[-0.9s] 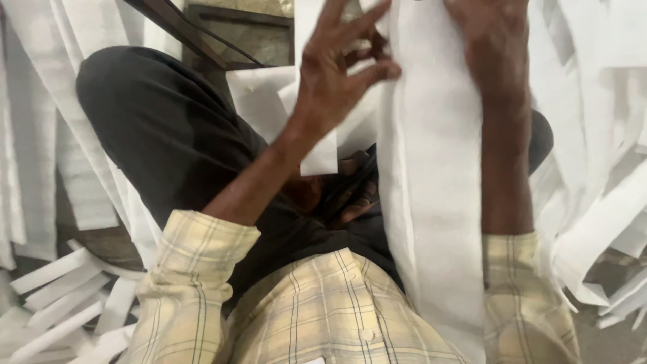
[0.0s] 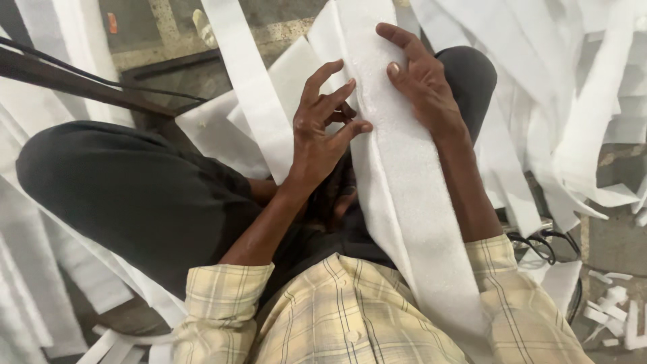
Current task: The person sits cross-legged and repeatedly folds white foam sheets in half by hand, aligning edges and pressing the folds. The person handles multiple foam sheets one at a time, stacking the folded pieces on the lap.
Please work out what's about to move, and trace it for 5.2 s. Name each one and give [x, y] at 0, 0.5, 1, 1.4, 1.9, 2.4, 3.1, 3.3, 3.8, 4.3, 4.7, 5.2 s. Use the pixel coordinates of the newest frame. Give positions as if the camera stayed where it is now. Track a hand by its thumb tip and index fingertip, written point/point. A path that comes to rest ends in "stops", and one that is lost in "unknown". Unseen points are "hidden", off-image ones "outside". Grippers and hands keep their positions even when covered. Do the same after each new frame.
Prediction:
long white folded foam strip: [406, 187] [408, 184] [409, 180] [409, 181] [497, 152] [551, 102] [345, 140] [323, 122] [319, 117] [290, 110] [295, 115] [300, 107]
left hand: [373, 126]/[360, 82] [377, 135]/[363, 78] [375, 122]/[362, 81] [374, 123]/[361, 79] [503, 116]/outside [500, 132]/outside [201, 3]/outside outside outside [73, 2]/outside [60, 0]/outside [115, 0]/outside
right hand: [389, 66]/[383, 27] [390, 66]/[386, 32] [386, 65]/[383, 33] [390, 70]/[402, 17] [484, 127]/[566, 28] [552, 113]/outside [330, 84]/outside [348, 133]/[348, 84] [417, 165]/[428, 135] [340, 124]/[342, 81] [388, 157]/[389, 120] [335, 70]/[329, 48]

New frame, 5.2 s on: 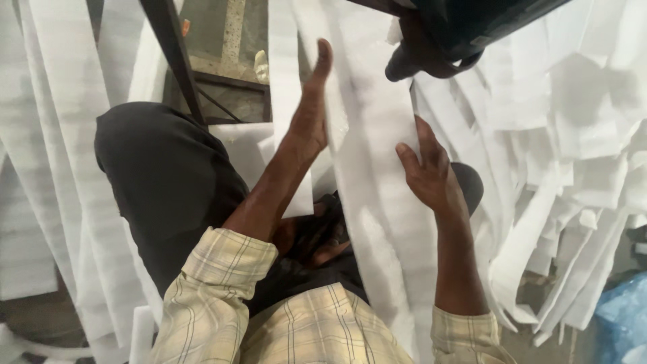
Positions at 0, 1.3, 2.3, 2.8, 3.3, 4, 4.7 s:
long white folded foam strip: [374, 167] [389, 184] [399, 199] [380, 159] [369, 133] [358, 60] [363, 40]
left hand: [319, 50]/[340, 46] [309, 45]/[313, 29] [358, 111]/[350, 116] [334, 92]/[333, 93] [307, 56]/[308, 63] [315, 53]/[320, 69] [261, 27]/[293, 17]
right hand: [401, 152]/[406, 137] [444, 260]/[447, 246] [451, 264]/[464, 229] [427, 188]/[444, 149] [436, 246]/[440, 225] [414, 64]/[424, 72] [368, 90]/[345, 81]

